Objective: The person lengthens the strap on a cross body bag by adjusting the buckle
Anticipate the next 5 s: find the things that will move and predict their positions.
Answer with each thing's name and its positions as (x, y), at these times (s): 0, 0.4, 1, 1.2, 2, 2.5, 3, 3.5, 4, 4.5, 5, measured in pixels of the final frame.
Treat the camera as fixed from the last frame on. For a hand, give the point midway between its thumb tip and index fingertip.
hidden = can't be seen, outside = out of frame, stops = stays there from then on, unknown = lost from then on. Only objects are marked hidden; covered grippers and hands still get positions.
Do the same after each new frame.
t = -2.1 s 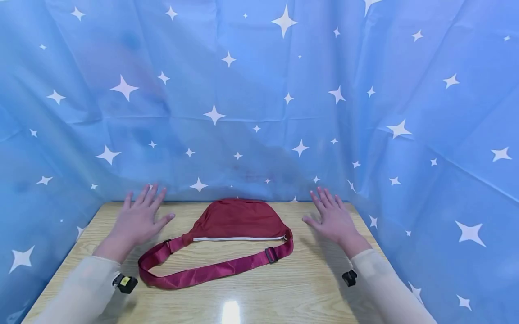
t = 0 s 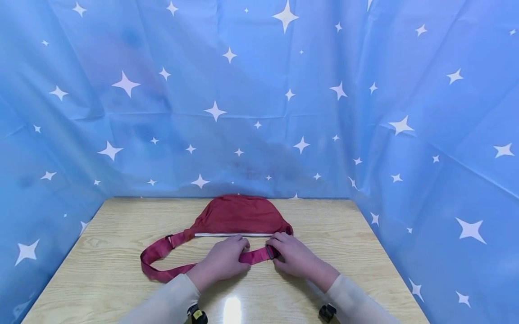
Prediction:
left hand: (255, 260) (256, 261) (257, 259) (257, 258) (261, 244) (262, 241) (264, 241) (266, 240) (268, 240) (266, 242) (264, 243)
right hand: (276, 253) (276, 253) (277, 250) (277, 250) (281, 241) (280, 240) (279, 241) stops

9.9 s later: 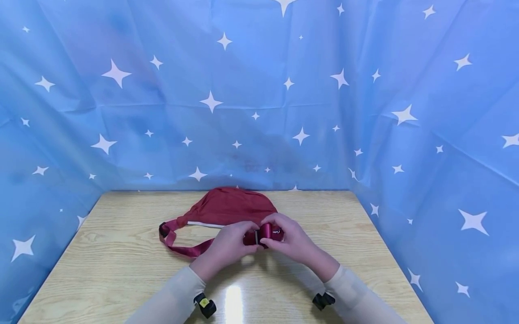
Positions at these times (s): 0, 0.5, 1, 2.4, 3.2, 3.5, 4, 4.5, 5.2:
left hand: (266, 239) (265, 239) (263, 238) (262, 237) (261, 238) (260, 236) (259, 235) (257, 232) (256, 231)
right hand: (268, 234) (264, 237) (262, 235) (270, 231) (274, 236) (279, 235) (276, 235) (276, 234) (268, 232)

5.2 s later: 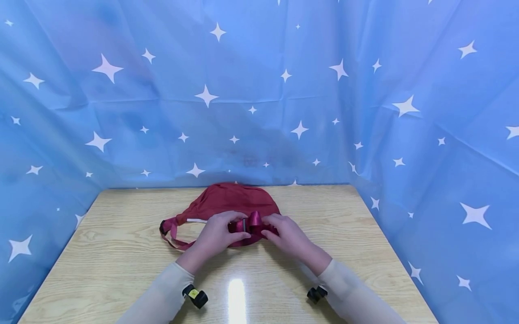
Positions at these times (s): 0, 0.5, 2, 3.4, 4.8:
right hand: (268, 228) (274, 227) (267, 226) (264, 226) (251, 231)

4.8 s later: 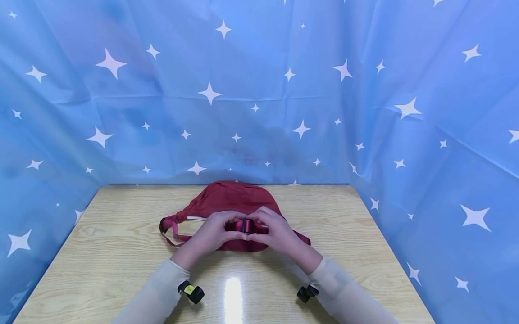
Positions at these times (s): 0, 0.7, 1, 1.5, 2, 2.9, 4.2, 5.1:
left hand: (253, 227) (242, 230) (243, 230) (245, 230) (246, 230) (247, 227) (239, 228) (244, 224)

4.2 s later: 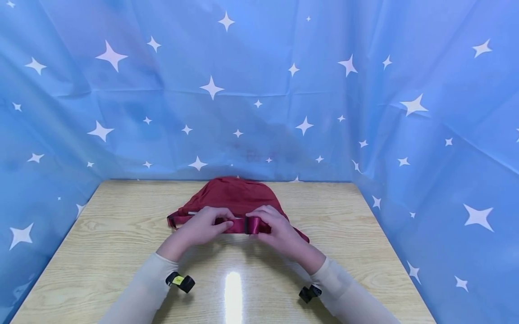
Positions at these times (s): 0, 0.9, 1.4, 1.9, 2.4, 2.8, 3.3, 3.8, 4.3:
left hand: (240, 225) (245, 221) (240, 222) (245, 221) (249, 222) (246, 220) (238, 222) (247, 222) (253, 227)

